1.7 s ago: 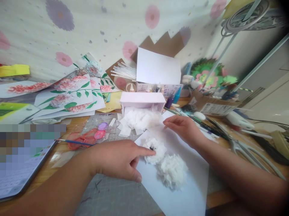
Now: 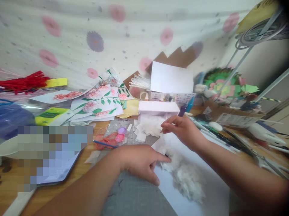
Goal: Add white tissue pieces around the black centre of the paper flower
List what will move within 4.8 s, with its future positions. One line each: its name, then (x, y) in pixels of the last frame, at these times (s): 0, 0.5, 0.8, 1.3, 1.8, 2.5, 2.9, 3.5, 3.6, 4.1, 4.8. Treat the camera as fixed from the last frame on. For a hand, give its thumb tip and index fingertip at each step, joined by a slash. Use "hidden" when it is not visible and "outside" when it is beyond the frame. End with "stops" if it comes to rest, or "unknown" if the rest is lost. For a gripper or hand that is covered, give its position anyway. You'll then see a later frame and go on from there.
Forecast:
wooden stick tool: (169, 125) (177, 139) (179, 141) (177, 146) (181, 143) (178, 147) (177, 149) (190, 138) (185, 140) (177, 147) (185, 135)
white tissue piece: (163, 139) (170, 150) (170, 152) (166, 153) hidden hidden hidden hidden hidden hidden hidden
left hand: (160, 189)/(172, 163) (158, 190)/(172, 163) (156, 192)/(174, 164) (155, 191)/(172, 166) (162, 165)/(168, 156) (159, 190)/(174, 170) (159, 172)/(168, 163) (160, 170)/(168, 159) (160, 171)/(166, 160) (158, 174)/(166, 163) (162, 179)/(173, 153)
right hand: (162, 124)/(165, 128) (172, 141)/(175, 146) (174, 146)/(179, 151) (173, 152)/(177, 157) (177, 148)/(179, 152) (173, 148)/(177, 153) (172, 155)/(174, 159) (187, 140)/(189, 145) (183, 143)/(184, 147) (171, 154)/(174, 158) (181, 136)/(183, 142)

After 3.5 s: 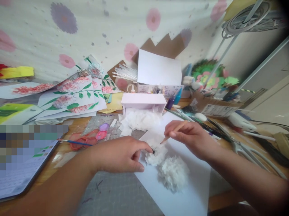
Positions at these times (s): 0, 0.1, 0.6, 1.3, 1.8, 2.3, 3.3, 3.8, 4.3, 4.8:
wooden stick tool: (173, 131) (168, 133) (161, 142) (169, 128) (166, 137) (169, 129) (155, 135) (154, 135) (161, 132) (158, 142)
left hand: (142, 168)/(152, 154) (142, 169)/(150, 156) (140, 172)/(150, 159) (144, 177)/(158, 147) (141, 199)/(159, 156) (140, 202)/(157, 158) (140, 201)/(158, 158) (141, 204)/(159, 163) (137, 188)/(152, 166) (140, 162)/(148, 154)
right hand: (170, 134)/(172, 139) (165, 137)/(167, 141) (155, 149)/(157, 153) (164, 130)/(167, 136) (160, 142)/(164, 148) (165, 131)/(167, 137) (150, 140)/(153, 146) (149, 142)/(155, 147) (155, 136)/(159, 142) (153, 149)/(157, 152)

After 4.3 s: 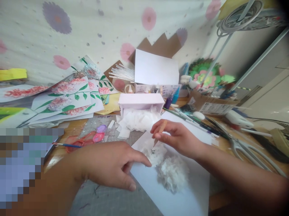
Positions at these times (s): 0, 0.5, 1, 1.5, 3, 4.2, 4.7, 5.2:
wooden stick tool: (159, 132) (157, 143) (168, 128) (166, 130) (168, 128) (169, 128) (169, 125) (164, 127)
left hand: (136, 191)/(152, 167) (139, 164)/(147, 154) (141, 174)/(153, 153) (138, 186)/(155, 156) (138, 189)/(154, 156) stops
right hand: (153, 136)/(158, 143) (152, 149)/(156, 153) (164, 131)/(164, 136) (163, 134)/(166, 138) (163, 128)/(162, 134) (165, 129)/(162, 132) (166, 124)/(164, 130) (159, 129)/(158, 134)

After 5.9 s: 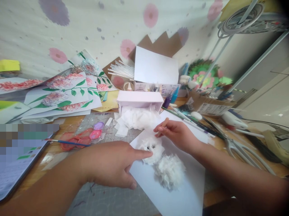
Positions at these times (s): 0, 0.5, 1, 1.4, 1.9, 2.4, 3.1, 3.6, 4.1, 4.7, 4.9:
wooden stick tool: (163, 126) (157, 137) (153, 134) (149, 139) (162, 131) (164, 131) (160, 135) (166, 128) (164, 135) (165, 123) (163, 120)
white tissue piece: (151, 136) (146, 147) hidden hidden hidden hidden hidden hidden hidden hidden hidden
left hand: (134, 186)/(153, 154) (135, 188)/(151, 161) (135, 187)/(151, 160) (135, 189)/(151, 160) (141, 171)/(153, 147) (141, 177)/(156, 152) (137, 179)/(155, 152) (138, 171)/(152, 145) (139, 171)/(151, 140) (139, 172)/(151, 145) (139, 173)/(151, 144)
right hand: (158, 128)/(158, 132) (152, 143)/(153, 149) (148, 139)/(150, 145) (146, 142)/(150, 147) (159, 133)/(162, 139) (160, 134)/(162, 141) (155, 141)/(159, 147) (162, 129)/(158, 133) (160, 139)/(159, 145) (163, 122)/(162, 128) (159, 117)/(158, 122)

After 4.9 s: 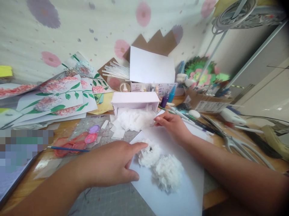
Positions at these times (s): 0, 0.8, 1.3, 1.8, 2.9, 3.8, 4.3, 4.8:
wooden stick tool: (160, 120) (155, 132) (155, 138) (155, 134) (154, 134) (164, 112) (157, 133) (156, 133)
white tissue piece: (148, 127) (147, 140) (147, 149) hidden hidden hidden hidden hidden
white tissue piece: hidden hidden hidden hidden hidden (151, 119) (147, 145) (147, 145)
left hand: (135, 177)/(148, 146) (137, 176)/(146, 151) (137, 174)/(147, 153) (138, 167)/(145, 148) (137, 168)/(147, 147) (138, 171)/(150, 147) (139, 172)/(136, 165) (138, 171)/(134, 165)
right hand: (156, 118)/(155, 122) (149, 136)/(154, 140) (150, 144)/(153, 149) (150, 139)/(152, 144) (149, 137)/(150, 143) (161, 108)/(161, 112) (150, 136)/(153, 141) (151, 138)/(155, 145)

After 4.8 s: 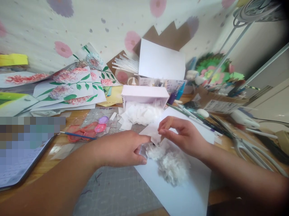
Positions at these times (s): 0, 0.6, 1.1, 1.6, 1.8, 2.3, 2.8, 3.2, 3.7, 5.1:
wooden stick tool: (165, 127) (162, 134) (164, 131) (168, 116) (166, 112) (155, 114) (159, 127) (159, 133) (173, 111) (168, 128)
white tissue piece: hidden hidden hidden hidden hidden (141, 115) (154, 144) (153, 146) hidden hidden
left hand: (146, 161)/(142, 156) (145, 161)/(154, 148) (145, 162)/(152, 150) (144, 162)/(155, 141) (144, 162)/(155, 141) (144, 163)/(155, 143) (144, 162)/(143, 155) (144, 161)/(145, 155) (143, 163)/(156, 140) (140, 169)/(157, 151)
right hand: (161, 131)/(164, 139) (157, 140)/(161, 146) (158, 137)/(161, 143) (165, 114)/(164, 118) (162, 111)/(162, 115) (149, 113)/(149, 116) (153, 132)/(154, 135) (153, 140)/(157, 145) (168, 110)/(168, 115) (163, 135)/(165, 139)

